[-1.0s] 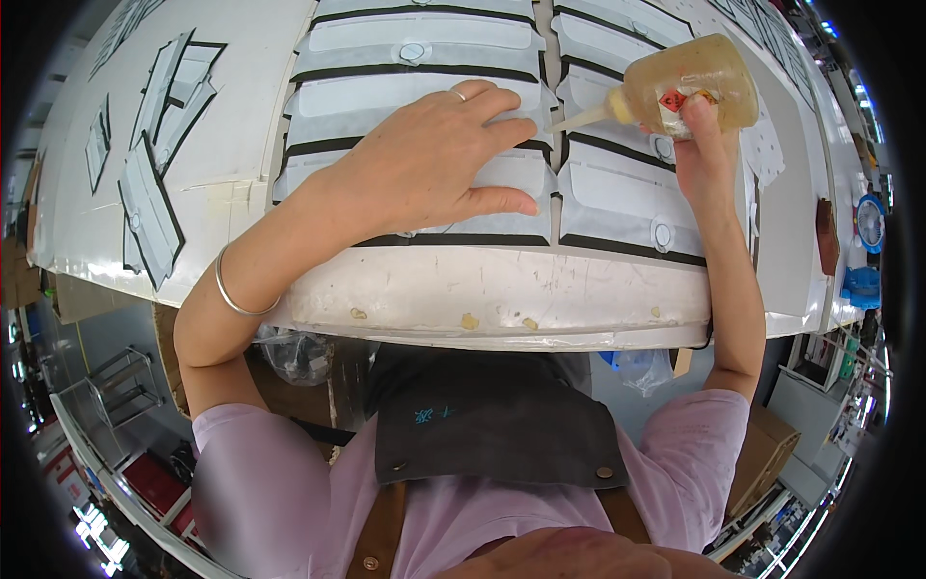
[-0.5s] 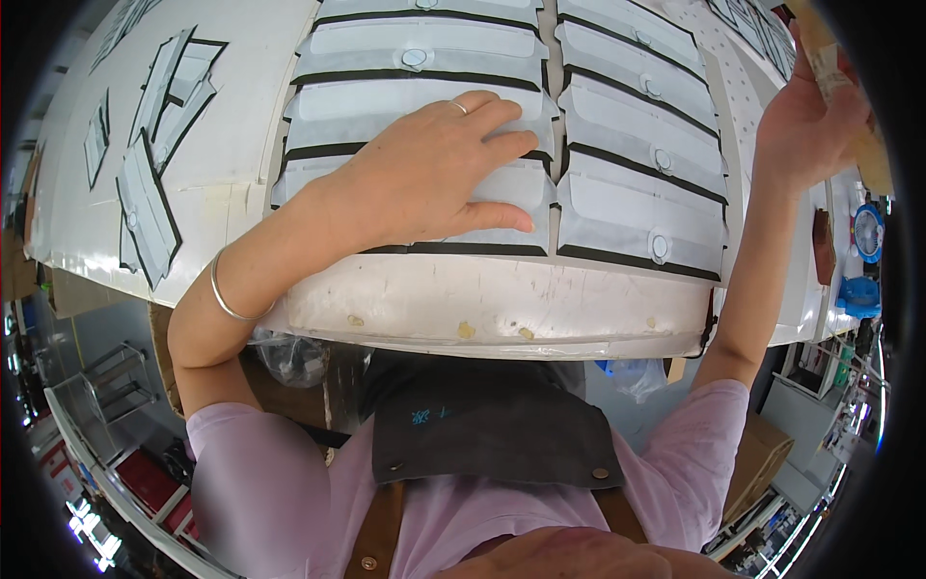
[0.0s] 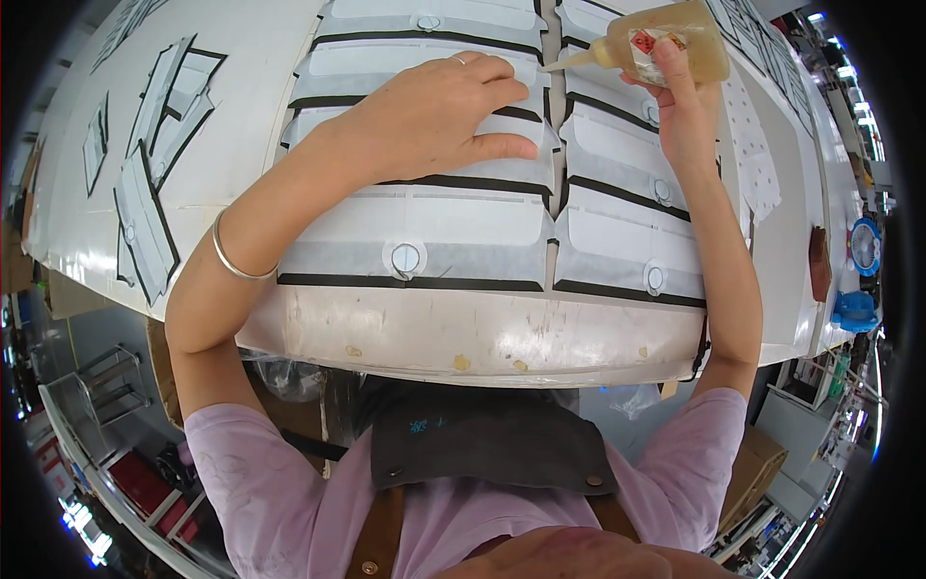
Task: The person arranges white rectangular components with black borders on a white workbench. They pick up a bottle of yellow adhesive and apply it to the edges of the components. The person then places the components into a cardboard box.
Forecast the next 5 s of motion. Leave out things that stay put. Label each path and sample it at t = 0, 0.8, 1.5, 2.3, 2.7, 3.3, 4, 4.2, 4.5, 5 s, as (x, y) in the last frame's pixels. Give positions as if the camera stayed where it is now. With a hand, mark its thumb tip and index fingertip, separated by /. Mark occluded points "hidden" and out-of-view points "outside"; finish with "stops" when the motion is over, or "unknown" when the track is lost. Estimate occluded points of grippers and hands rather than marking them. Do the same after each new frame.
yellow adhesive squeeze bottle: (664, 46) (694, 30) outside outside (795, 117) (709, 242) (699, 267) (773, 237) (814, 186) (698, 127)
left hand: (520, 155)/(514, 94) (520, 164)/(516, 96) (531, 74)/(514, 33) (528, 86)/(517, 34) (535, 143)/(534, 72) (537, 376)/(572, 303) (536, 368)/(571, 291) (534, 370)/(569, 294) (558, 336)/(582, 253) (583, 249)/(582, 177)
right hand: (672, 44)/(657, 26) (702, 43)/(706, 16) outside outside (824, 141)/(809, 92) (696, 274)/(698, 212) (684, 312)/(705, 203) (804, 287)/(782, 201) (835, 223)/(819, 165) (701, 140)/(689, 105)

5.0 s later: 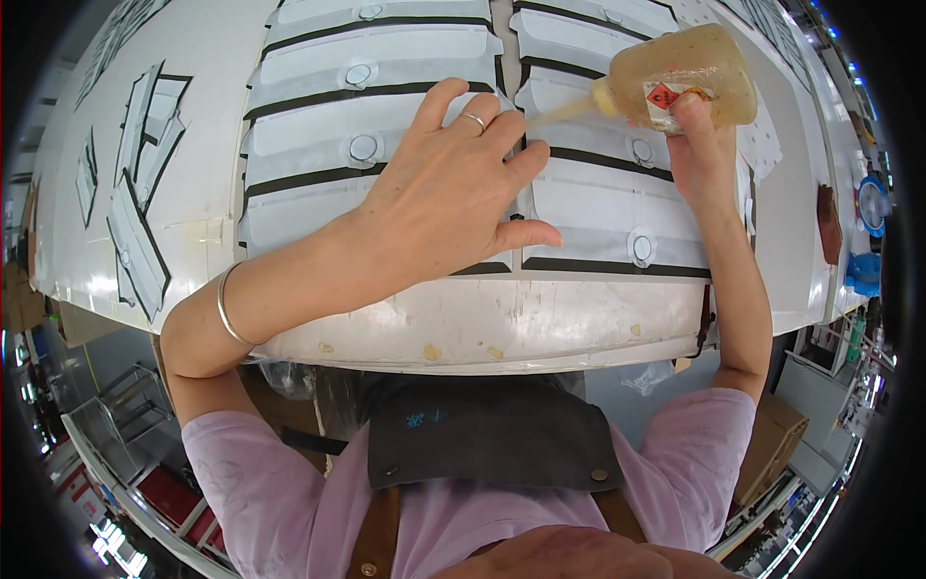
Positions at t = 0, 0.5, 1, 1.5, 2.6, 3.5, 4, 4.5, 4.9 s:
yellow adhesive squeeze bottle: (679, 81) (711, 112) hidden (674, 0) hidden outside hidden hidden hidden
left hand: (544, 239)/(536, 154) (545, 277)/(540, 178) (538, 213)/(510, 125) (550, 129)/(535, 56) outside outside outside (119, 268)/(116, 226) outside
right hand: (682, 96)/(666, 57) (707, 130)/(701, 84) unknown

